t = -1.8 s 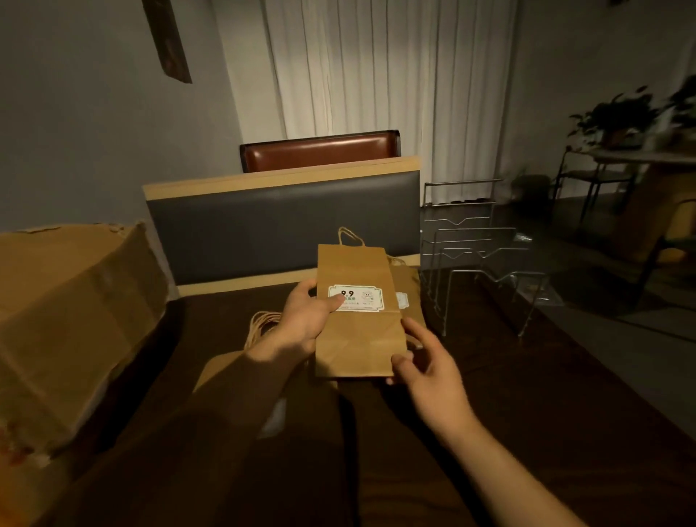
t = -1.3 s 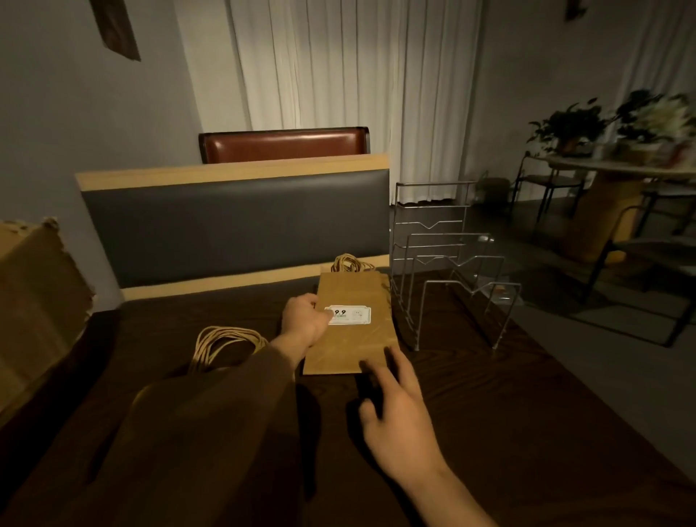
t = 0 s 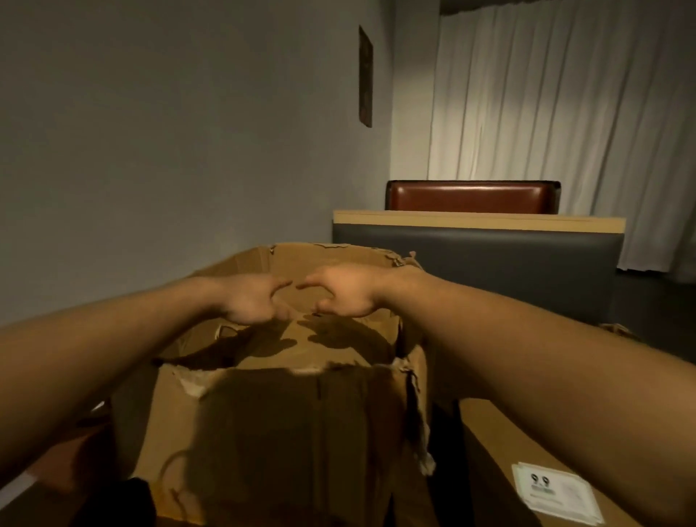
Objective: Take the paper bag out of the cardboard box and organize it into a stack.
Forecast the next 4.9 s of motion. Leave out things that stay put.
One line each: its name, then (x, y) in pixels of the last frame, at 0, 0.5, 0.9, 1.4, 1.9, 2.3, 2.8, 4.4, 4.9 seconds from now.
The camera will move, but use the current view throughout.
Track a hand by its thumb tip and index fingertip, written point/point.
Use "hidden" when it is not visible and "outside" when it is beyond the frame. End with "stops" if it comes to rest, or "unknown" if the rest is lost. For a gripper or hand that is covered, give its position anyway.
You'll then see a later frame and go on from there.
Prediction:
bunch of small brown paper bags: hidden (307, 361) (311, 341) (317, 313) (416, 209) (586, 410) (556, 386) (543, 408) (519, 393)
right hand: (315, 307)/(300, 282) (358, 350)/(338, 325) unknown

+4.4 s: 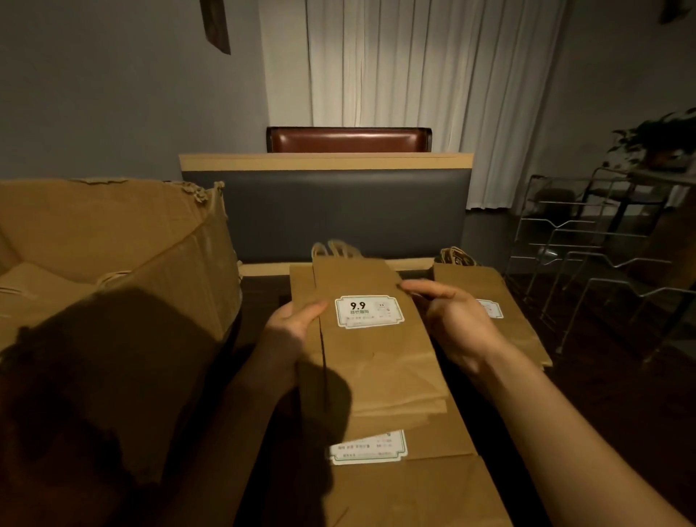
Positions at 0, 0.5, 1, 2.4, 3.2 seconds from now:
bunch of small brown paper bags: (372, 342) (346, 332) (374, 335) (386, 277) (478, 313)
right hand: (417, 310)/(397, 286) (385, 302)/(371, 304) (434, 291)/(431, 296) (417, 283)/(426, 242) (500, 319)/(501, 308)

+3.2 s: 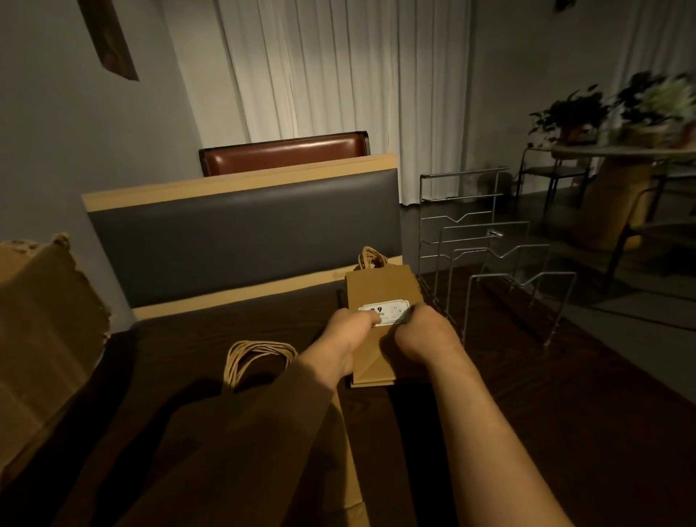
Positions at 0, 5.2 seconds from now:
right hand: (401, 329)/(406, 315) outside

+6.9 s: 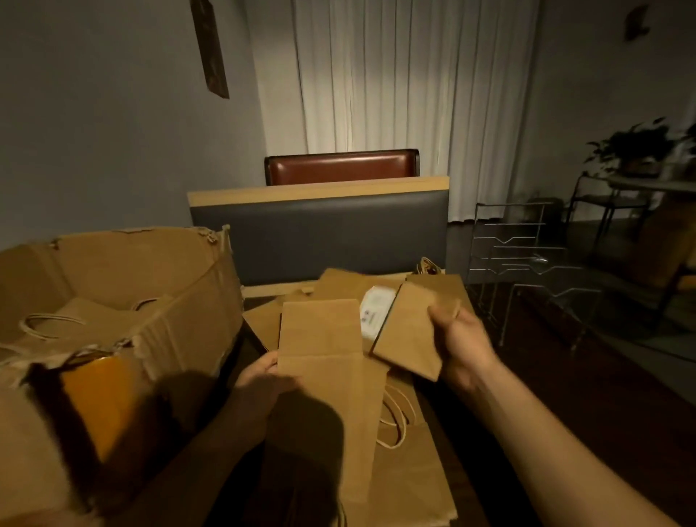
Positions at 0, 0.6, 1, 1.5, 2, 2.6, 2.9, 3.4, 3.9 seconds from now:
small brown paper bag with label: (415, 326) (425, 296) (443, 306) (450, 335) stops
bunch of small brown paper bags: (324, 391) (314, 404) (318, 411) (320, 399) (350, 384) (359, 390) (359, 384) (346, 328) (394, 205)
left hand: (299, 386)/(300, 360) (296, 375)/(297, 372) (296, 384)/(299, 376) (296, 369)/(301, 364) (280, 368)/(270, 352) (318, 384)/(306, 351) (324, 412)/(306, 359) (327, 378)/(323, 336) (300, 371)/(309, 371)
right hand: (430, 307)/(423, 303) (435, 323)/(413, 295) (480, 314)/(495, 296) (414, 341)/(409, 329) (419, 336)/(409, 334) (393, 371)/(389, 363) (399, 372)/(395, 359) (361, 291)/(368, 278) (418, 209)/(417, 192)

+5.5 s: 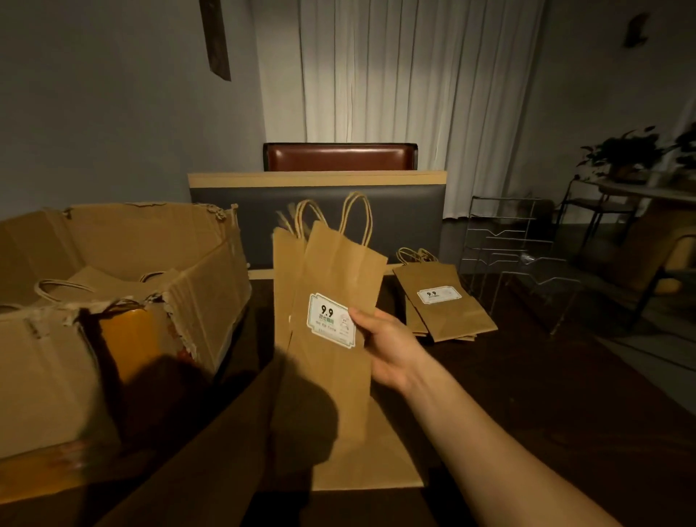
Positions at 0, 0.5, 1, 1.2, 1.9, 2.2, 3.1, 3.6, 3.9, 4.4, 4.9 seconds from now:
bunch of small brown paper bags: (328, 331) (357, 336) (360, 319) (352, 312) (372, 292) (429, 290) hidden hidden hidden hidden hidden
thick stack of small paper bags: (435, 312) (435, 312) (435, 312) (435, 312) (435, 312) (435, 312) (476, 239) (658, 308) (646, 361) (624, 337) (601, 335)
left hand: (292, 294)/(304, 293) (297, 308)/(306, 308) (305, 284)/(311, 276) (331, 295)/(328, 277) (366, 320)/(352, 280) (412, 298)/(413, 288) (429, 281)/(422, 266) (492, 335)/(471, 301) (527, 379)/(487, 362) (525, 345)/(481, 315) (527, 365)/(498, 337)
right hand: (349, 314)/(337, 307) (391, 309)/(384, 305) (398, 294)/(391, 288) (377, 286)/(385, 257) (406, 310)/(412, 269) (452, 287)/(447, 285) (443, 291)/(448, 285) (514, 346)/(530, 309) (539, 384)/(536, 352) (522, 375)/(539, 330) (516, 377)/(532, 342)

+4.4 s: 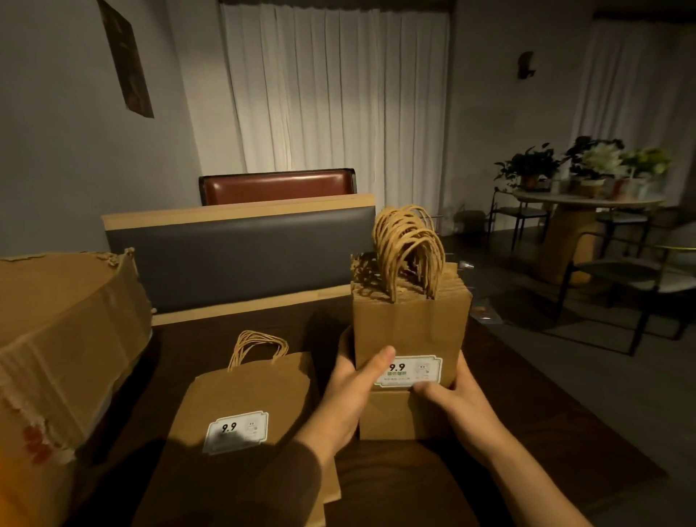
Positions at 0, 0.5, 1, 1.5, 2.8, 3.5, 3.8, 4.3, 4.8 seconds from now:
thick stack of small paper bags: (409, 353) (414, 349) (414, 339) (382, 312) (332, 327) stops
stack of large brown paper bags: (241, 440) (241, 440) (241, 440) (241, 440) (241, 440) (239, 445) (213, 361) (218, 390) (216, 450)
left hand: (401, 361)/(375, 334) (411, 378)/(392, 354) (412, 386)/(396, 359) (377, 359)/(360, 330) (250, 330)/(221, 320) (198, 426)/(198, 400) (162, 380)/(145, 349) (183, 440)/(166, 416) (202, 450)/(180, 385)
right hand: (415, 388)/(428, 341) (410, 391)/(423, 354) (412, 391)/(426, 346) (384, 351)/(403, 316) (323, 340)/(328, 330) (277, 421)/(308, 384) (274, 374)/(288, 351) (269, 407)/(285, 382) (253, 428)/(283, 359)

